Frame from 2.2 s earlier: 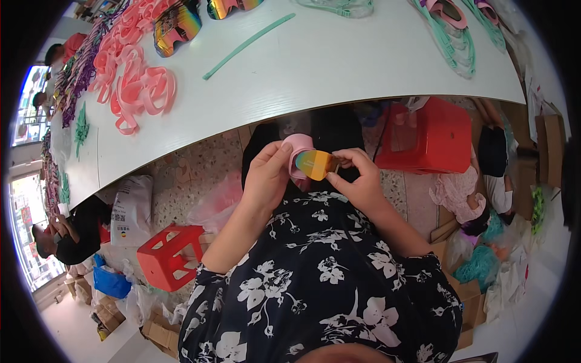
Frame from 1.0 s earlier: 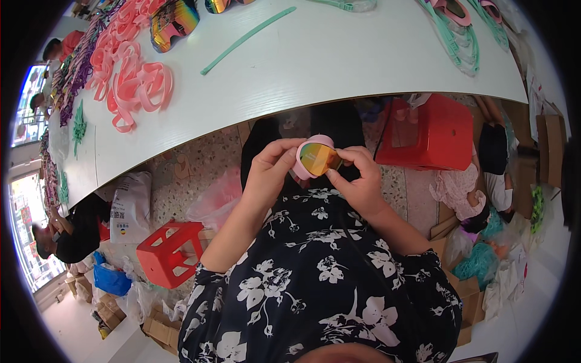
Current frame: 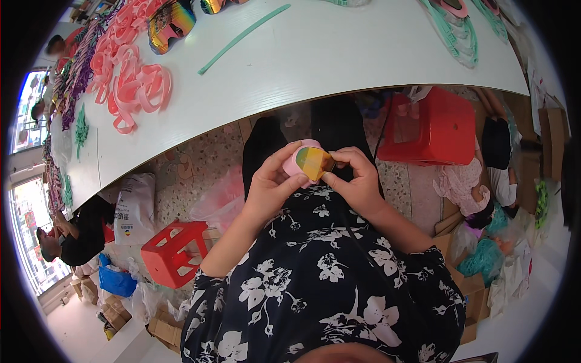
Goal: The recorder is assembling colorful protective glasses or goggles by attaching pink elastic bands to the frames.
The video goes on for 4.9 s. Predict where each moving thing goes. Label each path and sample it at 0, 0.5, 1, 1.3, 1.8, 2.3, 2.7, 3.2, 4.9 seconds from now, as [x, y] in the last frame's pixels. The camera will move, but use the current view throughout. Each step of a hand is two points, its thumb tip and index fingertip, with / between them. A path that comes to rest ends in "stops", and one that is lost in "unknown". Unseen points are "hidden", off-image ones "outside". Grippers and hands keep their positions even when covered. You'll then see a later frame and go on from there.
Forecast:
pink goggle frame: [296, 160] [294, 163] [293, 167] [303, 169] [306, 172] [297, 167] [297, 172] [305, 179] [299, 169]
rainbow mirrored goggle lens: [314, 163] [309, 167] [308, 168] [307, 173] [309, 174] [304, 167] [302, 172] [307, 178] [305, 154]
left hand: [305, 177]/[301, 146] [313, 190]/[311, 146] [314, 192]/[313, 152] [305, 195]/[301, 155] [307, 200]/[305, 156] [308, 190]/[301, 145] [310, 197]/[306, 154] [308, 203]/[312, 163] [277, 154]/[286, 137]
right hand: [324, 178]/[331, 156] [321, 180]/[326, 160] [323, 180]/[324, 160] [334, 165]/[333, 147] [331, 171]/[318, 154] [324, 192]/[323, 155] [321, 194]/[320, 160] [331, 175]/[320, 163] [324, 185]/[327, 149]

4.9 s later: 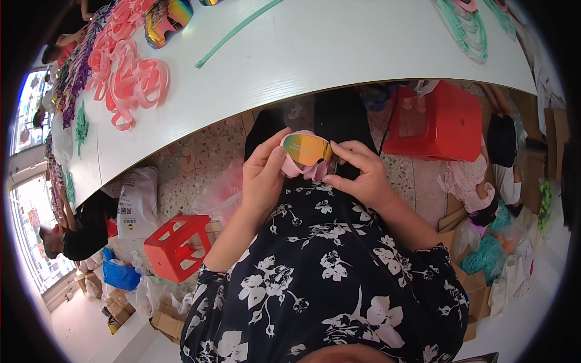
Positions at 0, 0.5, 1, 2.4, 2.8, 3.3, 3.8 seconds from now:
pink goggle frame: [301, 165] [303, 164] [305, 164] [299, 172] [304, 180] [304, 179] [300, 171]
rainbow mirrored goggle lens: [309, 150] [311, 150] [311, 152] [301, 170] [304, 177] [306, 177] [300, 166]
left hand: [279, 149]/[289, 132] [284, 151]/[293, 132] [285, 157]/[294, 137] [306, 191]/[305, 155] [306, 201]/[305, 162] [304, 201]/[307, 163] [303, 190]/[301, 149]
right hand: [327, 181]/[331, 144] [331, 179]/[335, 141] [332, 180]/[334, 146] [324, 194]/[322, 159] [326, 170]/[314, 159] [332, 165]/[323, 166] [323, 194]/[322, 158]

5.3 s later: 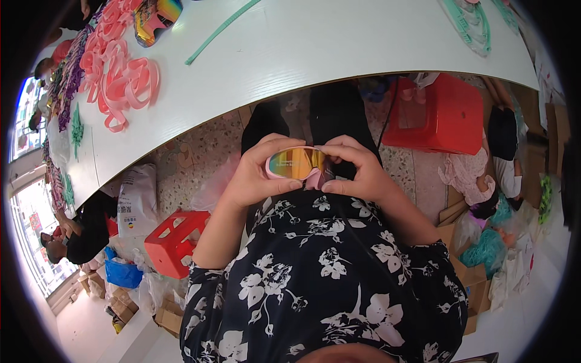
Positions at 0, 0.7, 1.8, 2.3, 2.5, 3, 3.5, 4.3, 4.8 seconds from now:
pink goggle frame: [298, 169] [300, 176] [289, 155] [289, 157] [291, 158] [291, 163] [287, 168] [289, 171] [292, 176]
rainbow mirrored goggle lens: [299, 163] [301, 173] [294, 142] [295, 142] [296, 144] [295, 151] [289, 159] [292, 164] [292, 174]
left hand: [301, 187]/[301, 146] [298, 198]/[307, 157] [267, 146]/[273, 124] [269, 152]/[271, 126] [276, 156]/[275, 127] [293, 174]/[288, 134] [295, 186]/[291, 142] [293, 190]/[289, 147] [289, 205]/[290, 156]
right hand: [324, 191]/[318, 152] [328, 163]/[319, 159] [316, 177]/[319, 138] [318, 177]/[320, 137] [318, 179]/[319, 138] [319, 184]/[317, 144] [316, 189]/[313, 150] [318, 194]/[315, 152] [320, 170]/[309, 154]

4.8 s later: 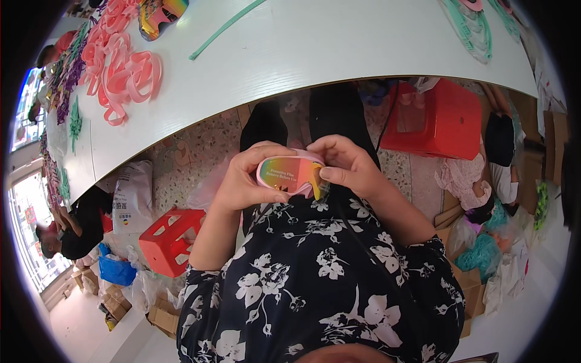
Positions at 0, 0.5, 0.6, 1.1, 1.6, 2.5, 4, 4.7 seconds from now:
pink goggle frame: [292, 176] [291, 173] [291, 173] [288, 169] [286, 168] [285, 167] [302, 168] [302, 160]
rainbow mirrored goggle lens: [292, 173] [295, 171] [295, 171] [290, 163] [286, 162] [287, 160] [305, 167] [300, 153]
left hand: [289, 204]/[291, 156] [288, 197]/[292, 152] [284, 194]/[290, 152] [292, 188]/[287, 145] [287, 184]/[283, 141] [288, 185]/[284, 140] [299, 176]/[293, 145] [284, 159]/[274, 138]
right hand: [321, 171]/[310, 154] [321, 161]/[314, 159] [321, 162]/[315, 159] [314, 173]/[310, 149] [309, 192]/[304, 149] [310, 190]/[305, 144] [324, 161]/[310, 147] [345, 163]/[332, 149]

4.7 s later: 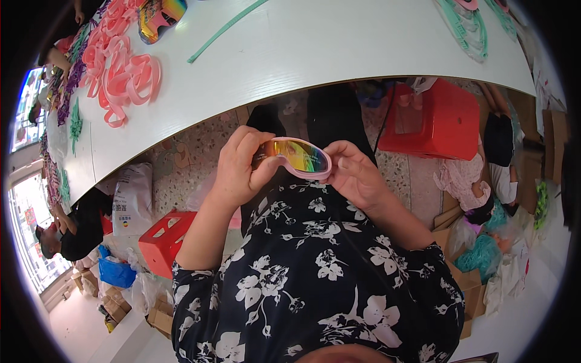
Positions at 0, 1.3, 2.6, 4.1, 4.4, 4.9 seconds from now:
pink goggle frame: [298, 161] [307, 143] [327, 154] [328, 154] [322, 148] [320, 163]
rainbow mirrored goggle lens: [296, 154] [305, 137] [324, 148] [325, 148] [322, 144] [320, 156]
left hand: [280, 160]/[270, 139] [296, 150]/[274, 132] [322, 167]/[297, 143] [330, 173]/[300, 142] [325, 167]/[298, 140] [310, 163]/[301, 149]
right hand: [340, 163]/[328, 149] [337, 156]/[330, 126] [321, 160]/[321, 144] [319, 157]/[320, 144] [320, 148]/[314, 144] [328, 179]/[329, 137]

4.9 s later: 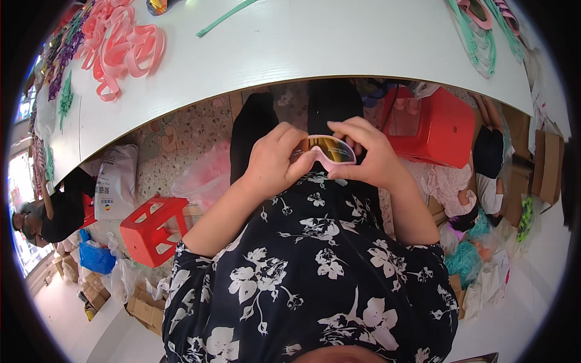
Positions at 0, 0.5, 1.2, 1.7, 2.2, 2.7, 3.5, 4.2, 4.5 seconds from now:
pink goggle frame: [323, 155] [317, 158] [319, 158] [318, 158] [315, 161] [318, 166] [320, 160] [300, 133] [304, 127]
rainbow mirrored goggle lens: [323, 149] [317, 153] [319, 153] [318, 154] [317, 159] [319, 163] [323, 161] [304, 125] [309, 120]
left hand: [312, 154]/[304, 140] [311, 162]/[299, 146] [313, 165]/[299, 151] [312, 164]/[299, 149] [317, 176]/[301, 151] [314, 168]/[310, 142] [316, 154]/[313, 139] [317, 140]/[325, 137] [325, 132]/[328, 125]
right hand: [330, 172]/[334, 130] [317, 173]/[320, 140] [319, 168]/[322, 145] [321, 164]/[321, 142] [316, 163]/[321, 145] [318, 175]/[320, 141] [319, 168]/[326, 149] [321, 141]/[327, 131] [322, 142]/[327, 130]

